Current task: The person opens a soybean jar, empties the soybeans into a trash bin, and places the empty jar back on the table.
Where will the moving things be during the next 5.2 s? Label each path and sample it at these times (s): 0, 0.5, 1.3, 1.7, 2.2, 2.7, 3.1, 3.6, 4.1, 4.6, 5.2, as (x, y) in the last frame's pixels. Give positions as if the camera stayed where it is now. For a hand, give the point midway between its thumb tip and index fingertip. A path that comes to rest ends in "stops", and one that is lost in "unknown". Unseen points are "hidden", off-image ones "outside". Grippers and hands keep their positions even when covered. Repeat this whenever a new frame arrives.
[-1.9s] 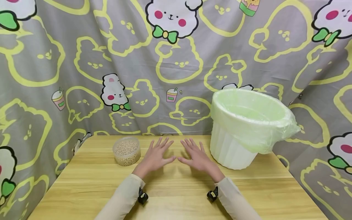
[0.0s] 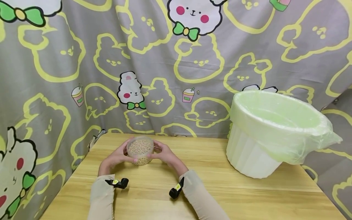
clear plastic jar: (140, 152) (148, 149) (187, 129) (194, 128) (195, 130) (196, 132) (196, 133) (196, 134) (194, 131) (195, 132) (197, 133)
round translucent jar lid: (140, 145) (148, 142) (186, 123) (193, 123) (195, 126) (198, 128) (197, 129) (198, 131) (196, 127) (197, 128) (198, 129)
left hand: (134, 149) (144, 145) (181, 126) (190, 128) (191, 130) (194, 132) stops
right hand: (148, 148) (155, 143) (192, 126) (195, 126) (197, 129) stops

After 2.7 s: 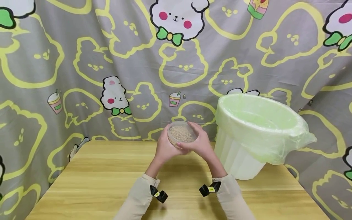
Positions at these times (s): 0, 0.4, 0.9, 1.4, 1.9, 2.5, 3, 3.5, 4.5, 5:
clear plastic jar: (180, 137) (180, 138) (180, 139) (179, 136) (180, 137) (180, 137) (182, 137) (183, 138) (172, 140) (151, 128)
round translucent jar lid: (183, 133) (182, 134) (182, 136) (181, 131) (182, 132) (183, 134) (185, 133) (185, 132) (188, 133) (192, 132)
left hand: (180, 136) (182, 138) (181, 140) (180, 136) (179, 137) (181, 137) (181, 137) (183, 138) (175, 137) (150, 126)
right hand: (184, 132) (182, 133) (182, 135) (182, 132) (180, 134) (183, 133) (185, 132) (185, 132) (186, 131) (191, 130)

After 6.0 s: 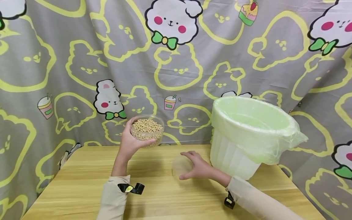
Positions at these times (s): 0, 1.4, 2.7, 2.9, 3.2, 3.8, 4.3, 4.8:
clear plastic jar: (147, 131) (143, 131) (173, 114) (181, 106) (192, 100) (204, 95) (207, 94) (208, 94)
left hand: (145, 129) (141, 128) (171, 111) (180, 101) (192, 96) (206, 94) (209, 93) (210, 93)
right hand: (180, 166) (195, 141) (246, 130) (246, 131) (244, 132) stops

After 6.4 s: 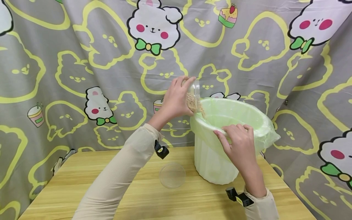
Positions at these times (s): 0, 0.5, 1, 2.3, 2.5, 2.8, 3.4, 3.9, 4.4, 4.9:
clear plastic jar: (194, 97) (195, 96) (197, 96) (201, 98) (202, 98) (205, 98) (210, 99) (216, 100) stops
left hand: (195, 96) (197, 96) (198, 97) (202, 97) (202, 94) (203, 92) (207, 92) (213, 94) (214, 96) (214, 97)

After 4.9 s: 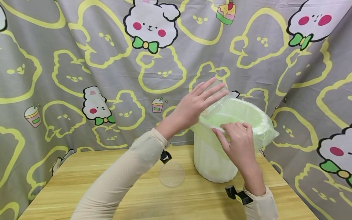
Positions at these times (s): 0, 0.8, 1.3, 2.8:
clear plastic jar: (215, 100) (213, 96) (205, 94) (135, 151)
white trash bin with green liner: (224, 139) (224, 139) (224, 139) (215, 136)
left hand: (212, 95) (209, 94) (203, 94) (130, 149)

